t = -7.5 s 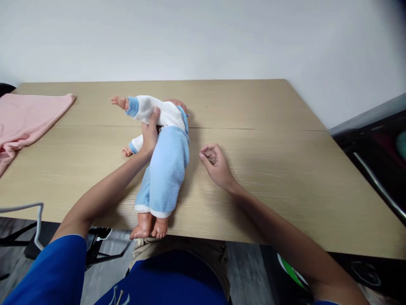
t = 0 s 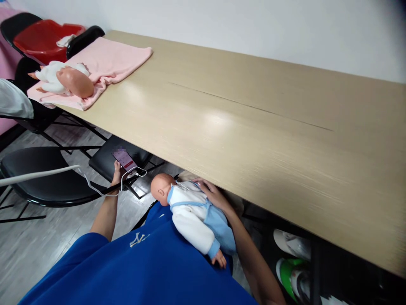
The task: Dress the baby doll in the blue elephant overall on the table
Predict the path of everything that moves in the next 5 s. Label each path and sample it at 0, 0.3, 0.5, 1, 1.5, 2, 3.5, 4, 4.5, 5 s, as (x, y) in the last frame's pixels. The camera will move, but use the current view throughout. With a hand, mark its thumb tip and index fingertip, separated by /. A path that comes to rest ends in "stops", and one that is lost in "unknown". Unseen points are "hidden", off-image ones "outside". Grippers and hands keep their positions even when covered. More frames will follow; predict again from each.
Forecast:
blue elephant overall: (219, 225) (219, 224) (219, 225) (219, 225) (219, 225) (219, 225) (218, 225) (218, 226) (219, 230) (229, 212)
right hand: (198, 183)/(193, 183) (199, 182)/(194, 184) (199, 182)/(194, 184) (199, 182)/(193, 183) (199, 181)/(193, 183) (199, 181)/(194, 183) (199, 181)/(194, 182) (200, 181)/(194, 182) (195, 192)/(188, 188) (185, 215)/(179, 205)

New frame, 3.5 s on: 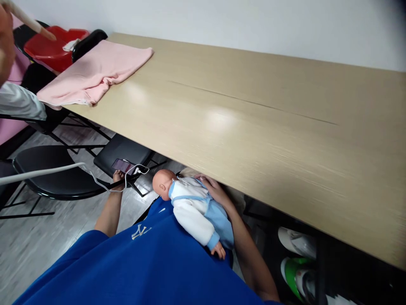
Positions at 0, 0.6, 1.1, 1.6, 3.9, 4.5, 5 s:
blue elephant overall: (219, 219) (219, 221) (219, 223) (228, 206) (220, 217) (218, 213) (223, 213)
right hand: (200, 177)/(195, 178) (201, 177)/(195, 178) (196, 187)/(189, 184) (185, 208)/(180, 199) (232, 191)/(232, 196) (233, 219)/(233, 221) (238, 219)/(239, 223)

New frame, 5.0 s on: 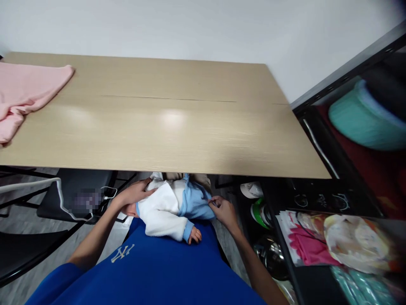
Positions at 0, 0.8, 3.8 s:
baby doll in white top with blue cuffs: (169, 205) (169, 203) (178, 140)
blue elephant overall: (197, 201) (318, 217) hidden
right hand: (208, 200)/(211, 202) (312, 221)/(320, 217) (189, 128)/(191, 128)

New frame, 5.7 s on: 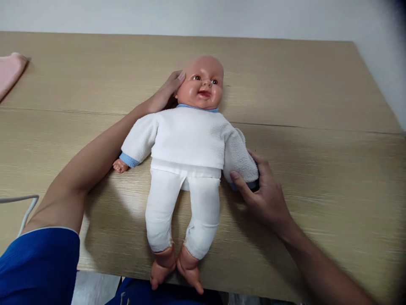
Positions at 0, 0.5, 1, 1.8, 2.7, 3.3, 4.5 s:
baby doll in white top with blue cuffs: (189, 157) (187, 153) (187, 144) (188, 149) stops
blue elephant overall: hidden hidden hidden (204, 266) (198, 267) outside outside
right hand: (230, 172)/(240, 152) (229, 170)/(239, 149) (226, 168)/(236, 147) (213, 273)/(213, 265) (207, 233)/(209, 222) outside outside

